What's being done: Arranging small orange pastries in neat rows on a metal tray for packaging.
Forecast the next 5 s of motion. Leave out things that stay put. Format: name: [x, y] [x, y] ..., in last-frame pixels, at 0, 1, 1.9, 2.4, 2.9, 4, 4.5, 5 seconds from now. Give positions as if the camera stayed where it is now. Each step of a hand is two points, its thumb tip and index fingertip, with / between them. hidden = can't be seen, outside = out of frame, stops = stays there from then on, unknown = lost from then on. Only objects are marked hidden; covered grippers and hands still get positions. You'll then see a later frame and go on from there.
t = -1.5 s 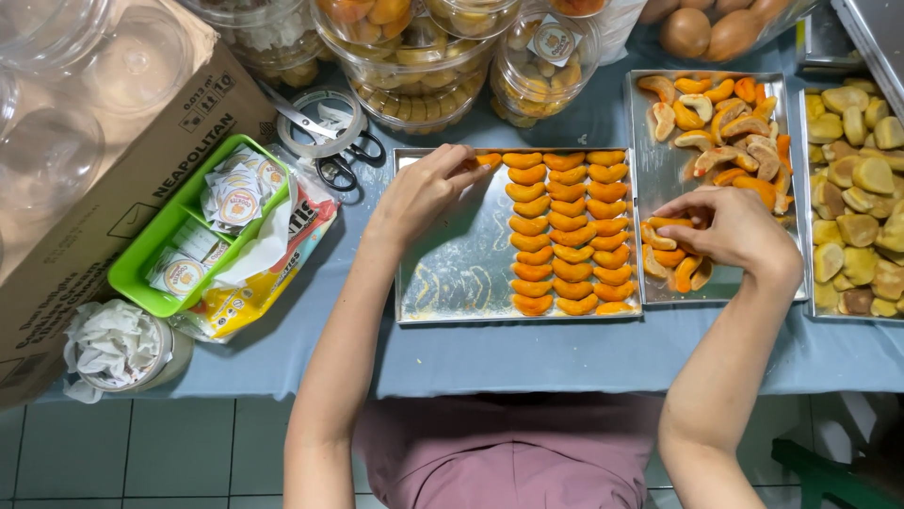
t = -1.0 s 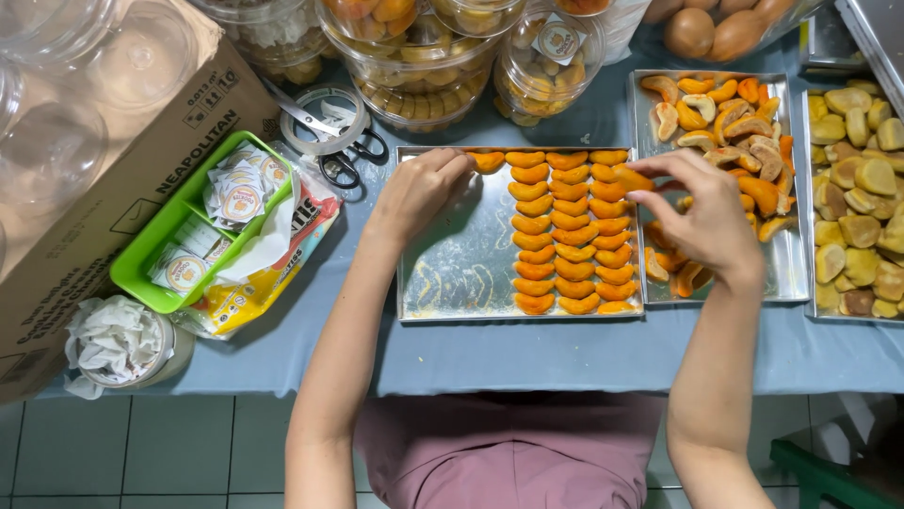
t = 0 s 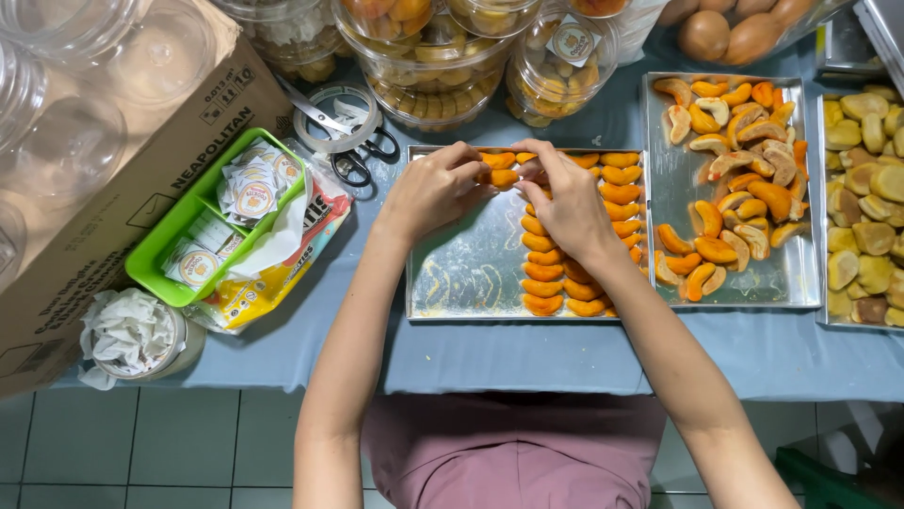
orange crescent pastry: [672, 239] [644, 201] [496, 203] [503, 191] stops
orange crescent pastry: [682, 263] [682, 263] [682, 263] [682, 263] [682, 263] [669, 215] [586, 207] [496, 226]
left hand: [484, 187]/[483, 173] [490, 183]/[478, 174] [489, 187]/[481, 176] [495, 202]/[489, 178] stops
right hand: [520, 185]/[514, 149] [640, 219]/[628, 179] [507, 209]/[504, 202] [513, 198]/[514, 193] [675, 245]/[678, 225] [668, 227]/[685, 212] [591, 224]/[595, 203] [501, 234]/[508, 216]

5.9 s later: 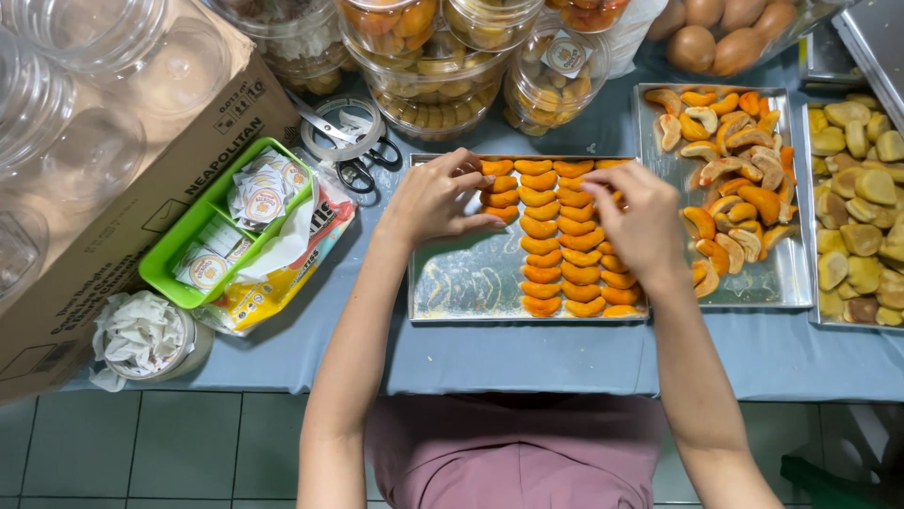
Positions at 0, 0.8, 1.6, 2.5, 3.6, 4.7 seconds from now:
orange crescent pastry: hidden [658, 236] [678, 202] [498, 231] [505, 227] [505, 227]
orange crescent pastry: [668, 257] [668, 257] [668, 257] [668, 257] [668, 257] [535, 270]
left hand: [499, 223]/[486, 187] [501, 228]/[486, 185] [502, 228]/[485, 186] [499, 218]/[485, 187] [504, 242]/[506, 180] [504, 243]/[501, 186]
right hand: [586, 185]/[584, 184] [669, 233]/[673, 232] [682, 214]/[689, 199] [508, 233]/[518, 228] [666, 186]/[667, 180] [533, 272]/[538, 260]

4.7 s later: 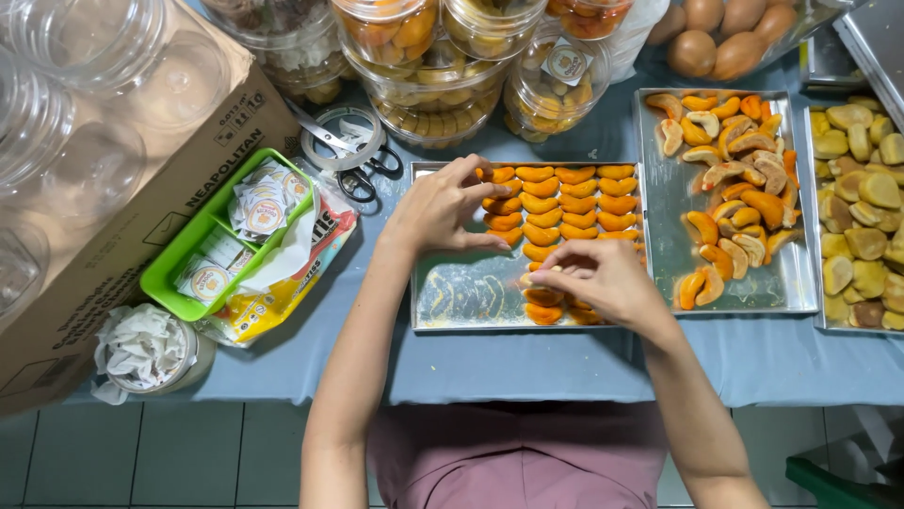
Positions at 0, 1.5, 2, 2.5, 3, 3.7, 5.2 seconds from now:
orange crescent pastry: [540, 280] [502, 254] stops
orange crescent pastry: [702, 226] [702, 226] [702, 226] [673, 227] [665, 241] [505, 277] [508, 266]
right hand: [537, 281]/[541, 269] [503, 262]/[507, 257] [595, 227]/[598, 224] [664, 226]/[666, 215] [668, 254]/[670, 233] [511, 285]/[511, 267] [682, 277]/[694, 263]

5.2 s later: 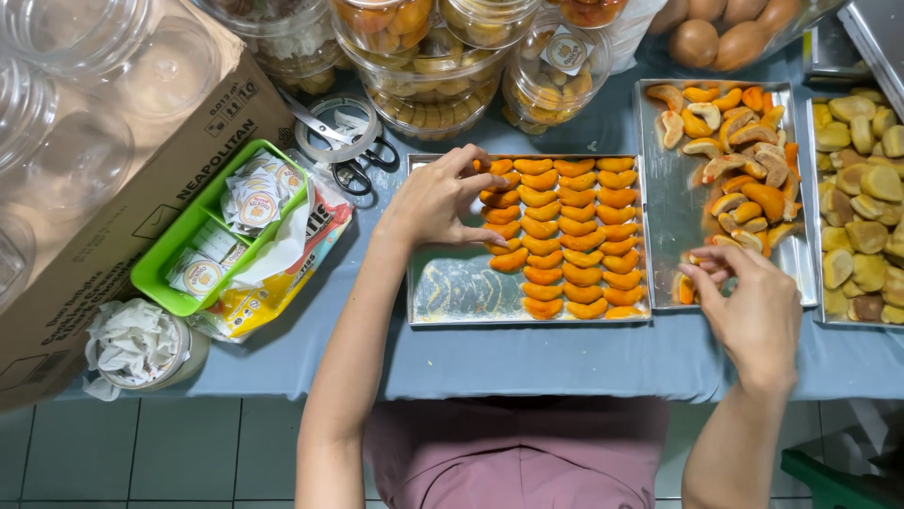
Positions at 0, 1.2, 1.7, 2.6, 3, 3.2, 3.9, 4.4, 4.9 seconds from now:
orange crescent pastry: [686, 284] [504, 283] [501, 276] stops
orange crescent pastry: [708, 283] [708, 283] [708, 283] [693, 284] [661, 271] [660, 273] [676, 277] [506, 309] [489, 292]
right hand: [684, 269]/[696, 256] [516, 287]/[505, 276] [509, 283]/[503, 270] [708, 277]/[705, 265] [669, 284]/[677, 259] [673, 278]/[662, 242] [684, 290]/[686, 268] [516, 318]/[517, 318] [498, 303]/[503, 295]

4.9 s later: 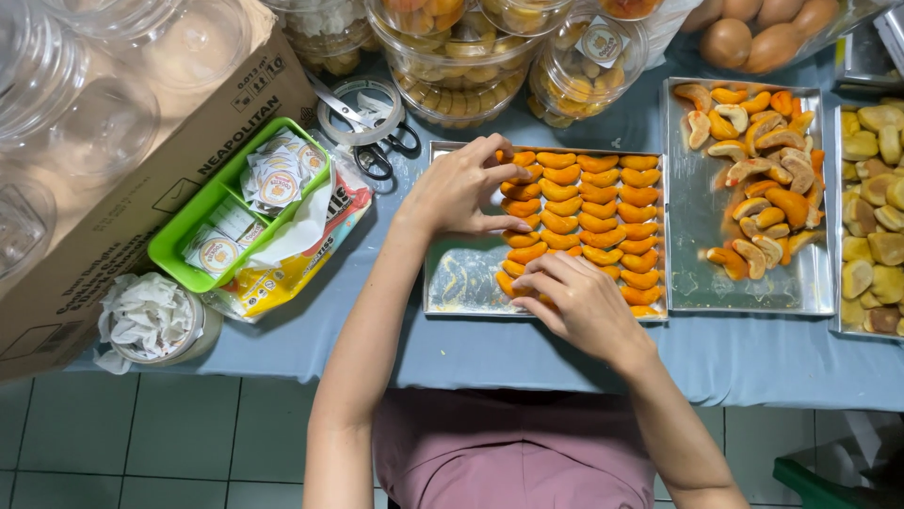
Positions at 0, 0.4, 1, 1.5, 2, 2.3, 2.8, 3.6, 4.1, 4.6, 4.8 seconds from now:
orange crescent pastry: [729, 262] [729, 262] [722, 256] [696, 251] [554, 293] [527, 283] [484, 169] [487, 156] stops
orange crescent pastry: hidden hidden hidden hidden hidden hidden hidden hidden [739, 175] [686, 169] [683, 170]
left hand: [528, 230]/[525, 178] [528, 230]/[525, 179] [528, 229]/[526, 175] [528, 229]/[526, 175] [526, 228]/[525, 179] [526, 212]/[525, 172] [456, 132]/[482, 108] [476, 146]/[481, 141] [483, 146]/[482, 150] stops
right hand: [516, 297]/[521, 289] [519, 297]/[523, 285] [736, 260]/[726, 234] [687, 255]/[696, 234] [546, 302]/[553, 292] [522, 299]/[522, 279] [484, 179]/[486, 161] [528, 170]/[529, 156] [706, 169]/[734, 138] [671, 188]/[692, 160] [677, 185]/[688, 163]

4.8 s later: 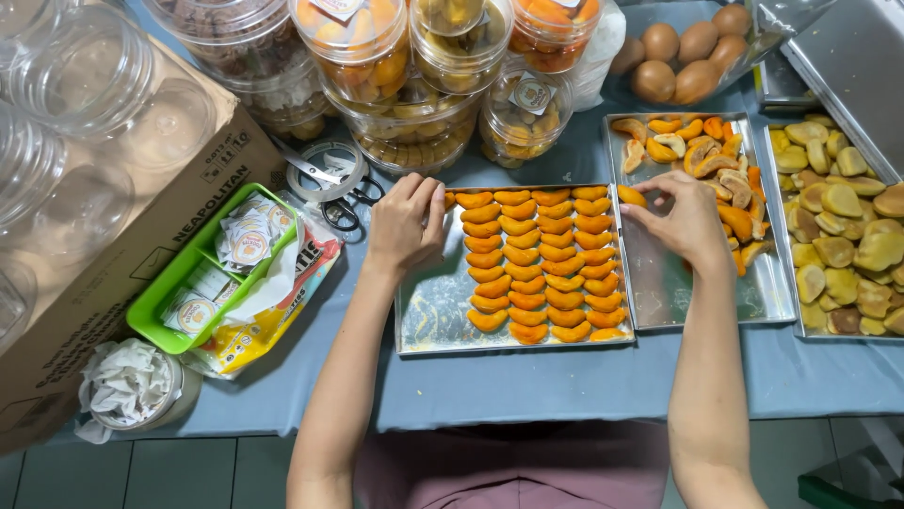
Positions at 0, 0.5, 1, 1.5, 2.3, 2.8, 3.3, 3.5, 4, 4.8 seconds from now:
orange crescent pastry: hidden hidden [637, 174] [643, 184] [640, 193] stops
orange crescent pastry: hidden hidden hidden hidden hidden hidden [635, 160] [553, 248] [481, 338] [485, 338]
right hand: [628, 211]/[635, 190] [644, 185]/[631, 145] [639, 180]/[645, 173] [649, 176]/[661, 157] [690, 187]/[718, 179] [669, 154]/[672, 143] [628, 174]/[643, 152] [551, 279]/[558, 250] [485, 347]/[478, 337] [485, 330]/[469, 327]

